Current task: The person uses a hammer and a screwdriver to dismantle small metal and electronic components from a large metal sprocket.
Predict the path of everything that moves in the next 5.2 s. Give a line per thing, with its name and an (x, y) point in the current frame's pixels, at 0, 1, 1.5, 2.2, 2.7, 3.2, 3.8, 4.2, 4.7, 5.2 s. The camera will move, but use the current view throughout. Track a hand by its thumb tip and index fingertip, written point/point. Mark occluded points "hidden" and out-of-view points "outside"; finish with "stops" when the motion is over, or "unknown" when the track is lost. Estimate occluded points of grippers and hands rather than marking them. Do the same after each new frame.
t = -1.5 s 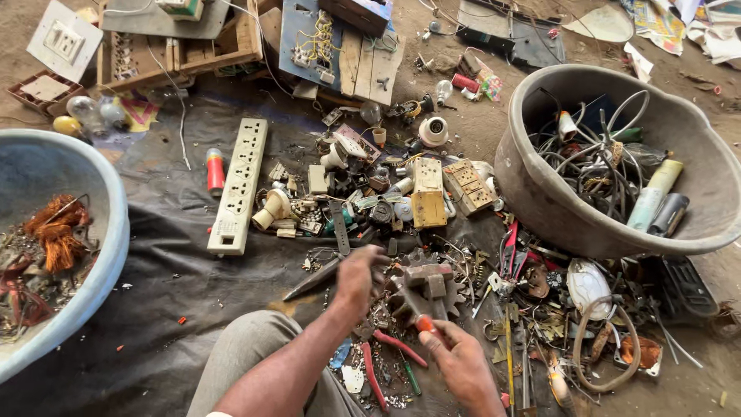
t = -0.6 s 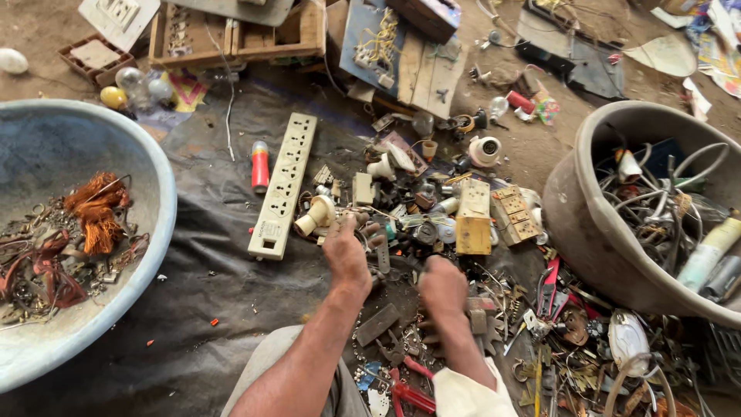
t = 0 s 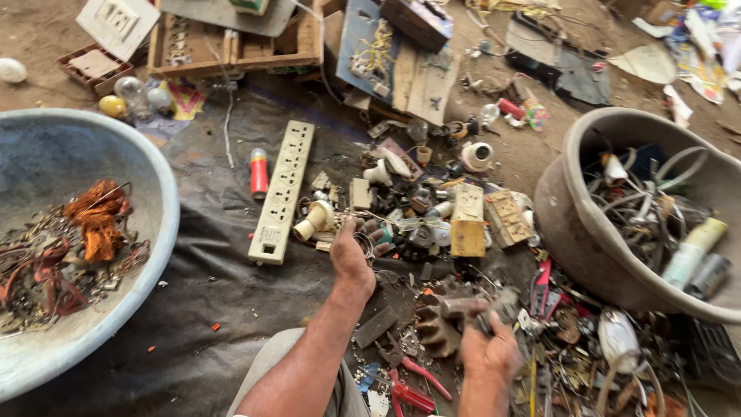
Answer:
metal-handled hammer: (472, 319) (480, 353) (473, 348) (473, 348) (473, 348) (473, 348) (469, 337) (520, 329) (526, 327) (498, 341)
small cylindrical metal motor: hidden hidden hidden hidden hidden (453, 225) (434, 286) (435, 297) (437, 293) (442, 282)
left hand: (348, 221)/(363, 221) (403, 238)/(410, 254) (398, 239)/(400, 244) (391, 232)/(391, 228) (397, 235)/(398, 232) (426, 260)/(420, 248) (413, 304)/(411, 292) (412, 309)/(412, 303) (416, 304)/(415, 298) (420, 299)/(419, 290)
right hand: (494, 311)/(498, 298) (506, 313)/(491, 314) (465, 288)/(464, 281) (447, 233)/(443, 232) (452, 212)/(441, 211) (459, 243)/(464, 229) (460, 375)/(465, 384) (502, 361)/(508, 349) (518, 356)/(500, 353) (490, 355)/(477, 366)

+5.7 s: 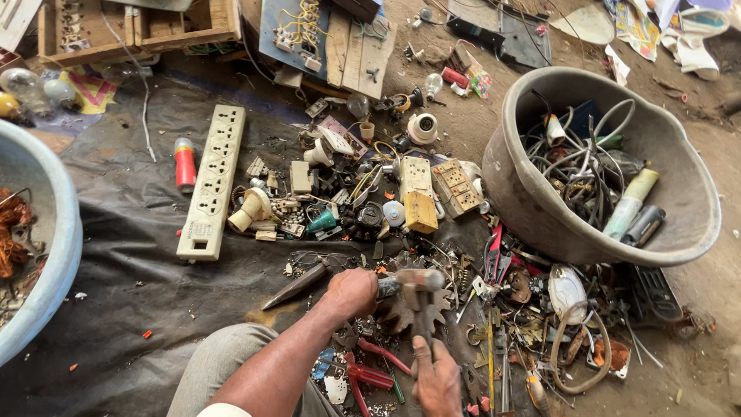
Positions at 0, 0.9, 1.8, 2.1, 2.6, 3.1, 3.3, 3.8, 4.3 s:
metal-handled hammer: (420, 307) (531, 384) (418, 314) (473, 323) (480, 316) (422, 327) (418, 328) (414, 338) (411, 315)
small cylindrical metal motor: (386, 285) (393, 287) (394, 283) (397, 284) (398, 271) (391, 245) stops
left hand: (365, 301)/(366, 295) (368, 306)/(369, 299) (375, 290)/(376, 289) (378, 288)/(377, 285) (379, 279)/(378, 268) (385, 272)/(373, 251) (387, 271)/(374, 251) stops
right hand: (419, 339)/(414, 352) (466, 358)/(458, 341) (426, 339)/(442, 344) (436, 357)/(447, 349) (471, 342)/(463, 351) (408, 359)/(426, 363) (404, 316)/(409, 299) (420, 302)/(413, 294) (559, 318)/(577, 316)

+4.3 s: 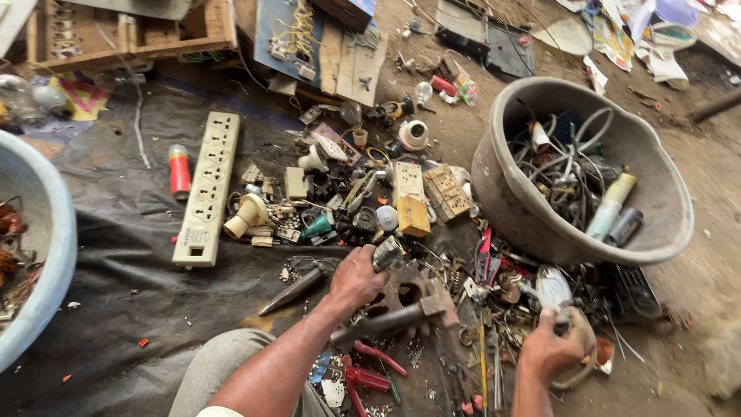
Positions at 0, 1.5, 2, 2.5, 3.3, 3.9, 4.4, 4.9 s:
metal-handled hammer: (405, 316) (405, 316) (405, 316) (401, 314) (426, 325) (417, 299) (428, 302) (435, 305)
small cylindrical metal motor: (387, 253) (574, 209) hidden hidden hidden hidden hidden hidden
round shiny metal cap: (562, 321) (525, 282) stops
small square electronic component: hidden hidden hidden (348, 232) (378, 280) stops
left hand: (388, 275)/(374, 256) (246, 194)/(239, 175) (294, 201)/(297, 208) (347, 240)/(350, 216) (376, 287)/(375, 280) stops
right hand: (549, 313)/(566, 311) (381, 364)/(385, 350) (356, 352)/(355, 341) (385, 318)/(373, 333) (423, 335)/(415, 338) (414, 332)/(422, 321) (423, 339)/(431, 322) (424, 342)/(439, 321)

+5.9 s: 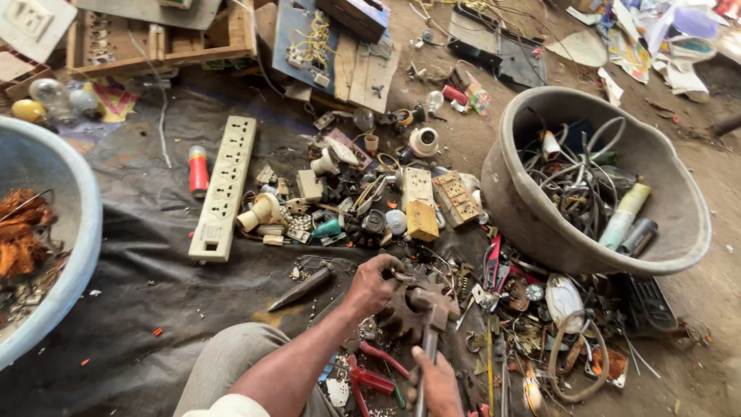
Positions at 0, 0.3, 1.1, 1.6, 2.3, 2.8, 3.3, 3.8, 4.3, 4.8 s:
small square electronic component: (399, 276) (413, 300) (423, 314) (426, 322) (422, 312) (423, 316) (425, 310) (428, 305) (430, 315) (430, 320)
left hand: (399, 282)/(401, 274) (415, 312)/(423, 305) (423, 325)/(430, 307) (412, 330)/(428, 315) (423, 308)/(420, 312) (417, 309)/(416, 319) (412, 307)/(414, 311) (426, 308)/(423, 310) (428, 317)/(429, 313) (425, 323)/(431, 313)
right hand: (414, 349)/(416, 358) (426, 333)/(435, 314) (430, 325)/(428, 317) (451, 320)/(435, 316) (434, 320)/(428, 312) (444, 319)/(432, 316) (446, 317)/(437, 313) (423, 322)/(428, 321) (436, 319)/(439, 311) (446, 316)/(439, 305)

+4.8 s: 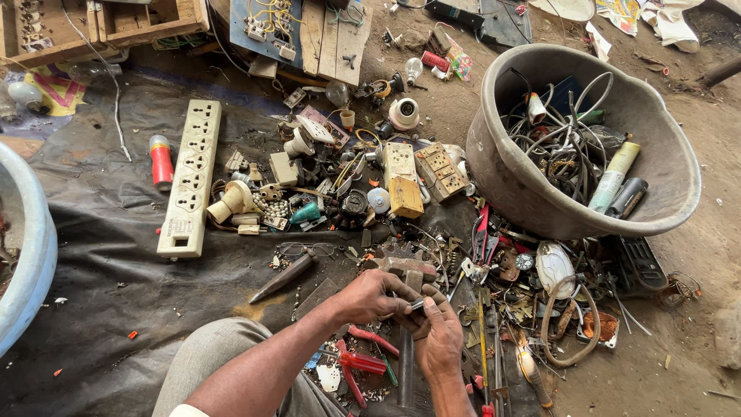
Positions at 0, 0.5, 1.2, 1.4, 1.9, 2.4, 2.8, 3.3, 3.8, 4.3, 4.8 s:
small square electronic component: (416, 306) (410, 303) (409, 305) (404, 298) (411, 301) (406, 302) (405, 299) (408, 299) (412, 308) (383, 288) (382, 279)
left hand: (410, 310)/(416, 299) (405, 295)/(407, 294) (400, 284)/(401, 293) (391, 271)/(390, 281) (409, 302)/(411, 283) (407, 314)/(415, 286) (406, 311)/(413, 284) (410, 304)/(413, 286) (397, 317)/(424, 291) (389, 269)/(393, 266) (372, 285)/(356, 286)
right hand: (432, 300)/(425, 289) (428, 305)/(418, 284) (426, 301)/(418, 292) (435, 302)/(422, 288) (433, 302)/(425, 291) (417, 314)/(414, 288) (414, 314)/(414, 286) (418, 315)/(413, 290) (429, 309)/(420, 286) (439, 304)/(425, 286) (429, 308)/(435, 285)

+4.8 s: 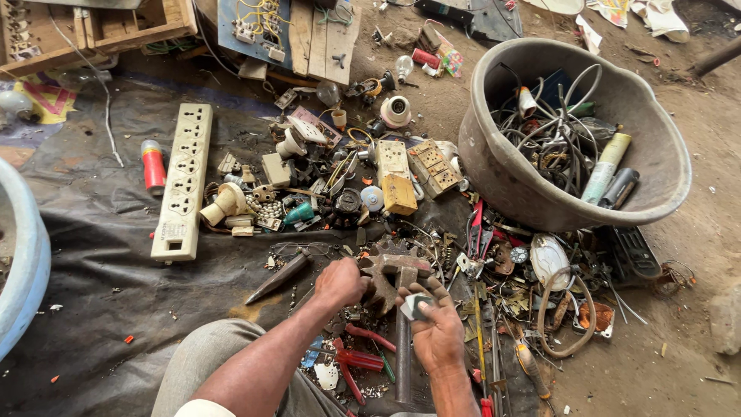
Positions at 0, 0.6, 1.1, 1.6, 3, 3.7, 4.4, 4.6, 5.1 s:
metal-handled hammer: (404, 319) (404, 319) (404, 319) (404, 319) (411, 292) (424, 287) (413, 288) (399, 290) (396, 301)
small square electronic component: (377, 275) (376, 265) (394, 283) (403, 291) (370, 270) (377, 258) (379, 266) (378, 270) (368, 271)
left hand: (367, 282)/(352, 283) (372, 266)/(382, 247) (383, 284)/(400, 268) (389, 290)/(396, 284) (362, 280)/(364, 252) (377, 271)/(380, 242) (376, 279)/(382, 254) (375, 281)/(381, 257) (378, 276)/(377, 252)
right hand: (424, 302)/(429, 280) (446, 309)/(442, 288) (410, 298)/(414, 281) (407, 295)/(409, 284) (403, 310)/(402, 307) (415, 308)/(411, 307) (409, 315)/(428, 290) (409, 314)/(425, 289) (399, 324)/(417, 298)

